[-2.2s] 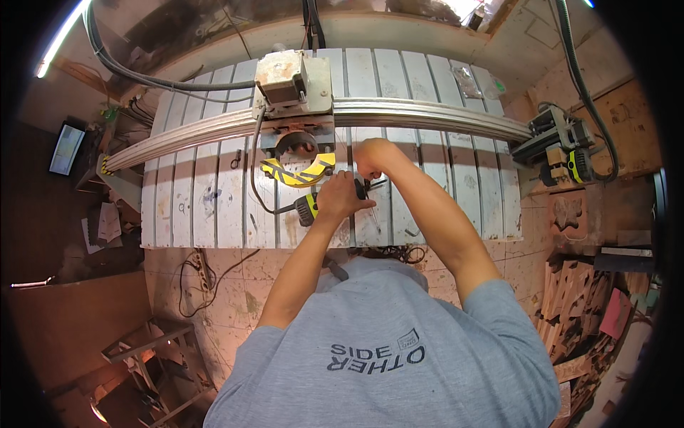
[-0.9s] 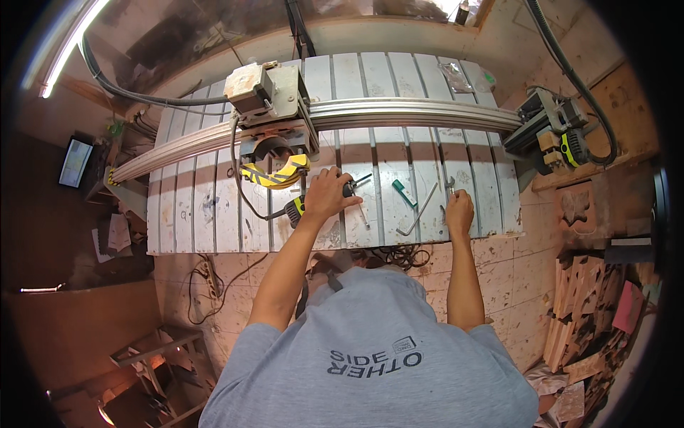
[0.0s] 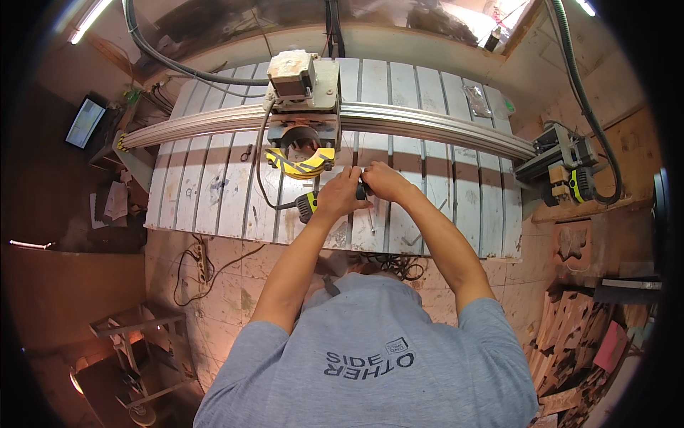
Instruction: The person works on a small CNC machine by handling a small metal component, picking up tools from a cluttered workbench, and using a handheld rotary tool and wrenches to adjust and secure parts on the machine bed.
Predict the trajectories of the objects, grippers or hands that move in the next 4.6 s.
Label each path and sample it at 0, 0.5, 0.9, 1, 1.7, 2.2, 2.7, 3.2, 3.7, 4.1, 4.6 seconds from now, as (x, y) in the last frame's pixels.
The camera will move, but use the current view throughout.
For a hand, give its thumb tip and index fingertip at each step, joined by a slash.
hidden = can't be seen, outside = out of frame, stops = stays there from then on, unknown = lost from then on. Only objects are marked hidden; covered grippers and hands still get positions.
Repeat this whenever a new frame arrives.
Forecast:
silver open-end wrench: hidden hidden hidden hidden hidden hidden hidden hidden hidden (453, 253) (323, 341)
right hand: (372, 189)/(369, 185) (377, 187)/(376, 185) (377, 187)/(375, 183) (373, 188)/(370, 184) (377, 188)/(377, 187) (377, 187)/(375, 185) (456, 228)/(465, 227) (457, 209)/(459, 207) (455, 216)/(461, 218) (472, 237)/(470, 238) (375, 321)/(368, 321)

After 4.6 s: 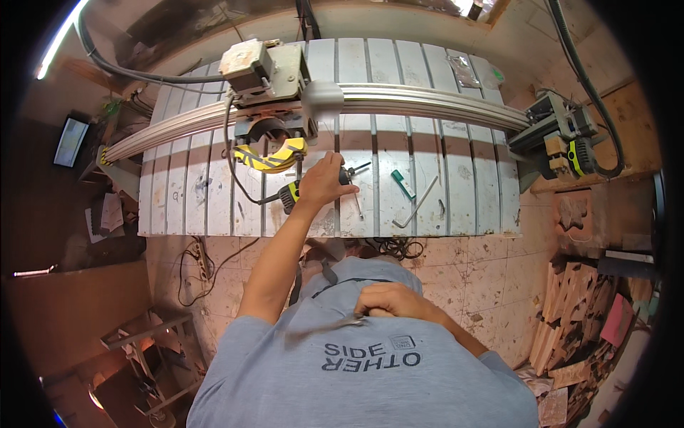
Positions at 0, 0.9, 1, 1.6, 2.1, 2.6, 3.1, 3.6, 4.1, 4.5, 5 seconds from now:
silver open-end wrench: (324, 330) hidden hidden hidden (310, 224) (310, 224) (315, 227) (304, 296) (345, 280) (369, 198) (369, 173)
left hand: (355, 191)/(338, 165) (357, 189)/(341, 165) (356, 190)/(340, 165) (341, 202)/(327, 174) (295, 352)/(289, 353) (317, 349)/(296, 350) (311, 345)/(291, 348) (309, 332)/(294, 329) (277, 278)/(264, 261) (361, 204)/(333, 164) (359, 194)/(337, 164)
right hand: (365, 313)/(359, 313) (378, 251)/(380, 253) (388, 252)/(390, 255) (382, 271)/(383, 275) (336, 278)/(343, 274) (321, 226)/(326, 218) (322, 227)/(325, 226) (316, 295)/(320, 293) (358, 282)/(354, 283) (376, 215)/(378, 205) (374, 193)/(375, 181)

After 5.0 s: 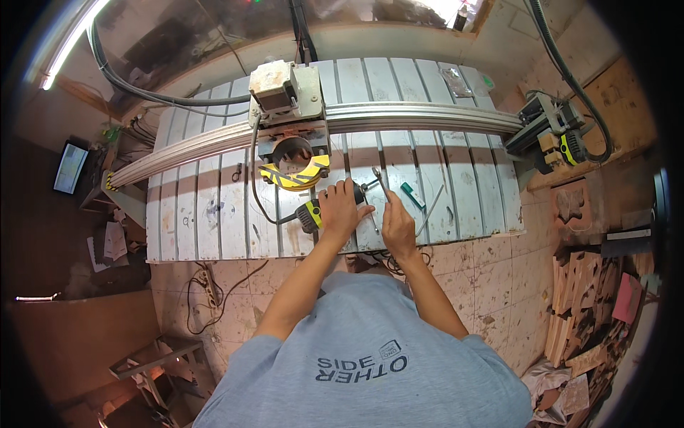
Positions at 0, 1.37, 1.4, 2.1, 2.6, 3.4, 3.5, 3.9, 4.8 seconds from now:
silver open-end wrench: (384, 186) (467, 195) (467, 195) (467, 201) stops
blue router bit: (373, 183) (373, 183) (373, 183) (374, 188) (374, 190) (411, 213) (412, 216) (390, 235) (356, 268)
left hand: (371, 209)/(348, 181) (371, 207)/(351, 184) (371, 208)/(351, 185) (371, 208)/(351, 187) (371, 208)/(351, 189) (361, 215)/(353, 196) (359, 228)/(353, 210) (378, 252)/(375, 245) (366, 267)/(362, 260)
right hand: (388, 206)/(388, 194) (462, 205)/(471, 200) (457, 202)/(467, 198) (377, 193)/(376, 185) (378, 189)/(377, 186) (413, 210)/(404, 208) (414, 214)/(404, 211) (396, 228)/(388, 227) (410, 200)/(422, 191)

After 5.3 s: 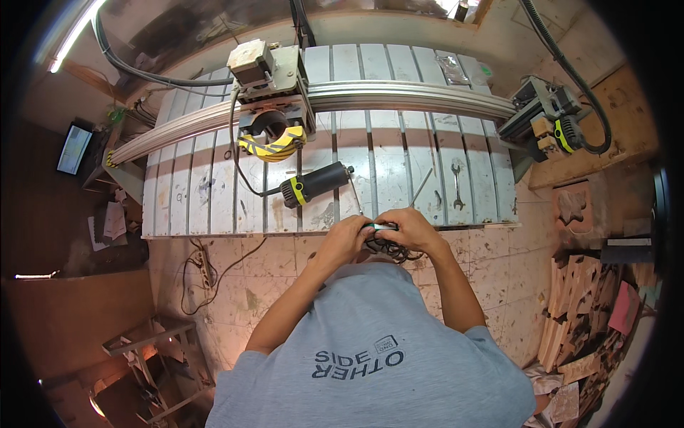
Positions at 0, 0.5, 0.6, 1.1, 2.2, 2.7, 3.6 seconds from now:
green-capped plastic bit case: (383, 227) (388, 231) (386, 252) (374, 273) (421, 198) (404, 191) (417, 160)
silver router bit: hidden hidden hidden hidden hidden (388, 186) (371, 178)
left hand: (371, 228)/(369, 222) (379, 239)/(371, 236) (377, 262)/(369, 258) (367, 283)/(361, 278) (396, 201)/(403, 186) (389, 190)/(386, 191) (359, 175)/(363, 178)
right hand: (380, 234)/(379, 224) (386, 243)/(387, 235) (382, 265)/(385, 254) (376, 287)/(376, 274) (418, 205)/(420, 199) (403, 202)/(405, 195) (406, 163)/(407, 159)

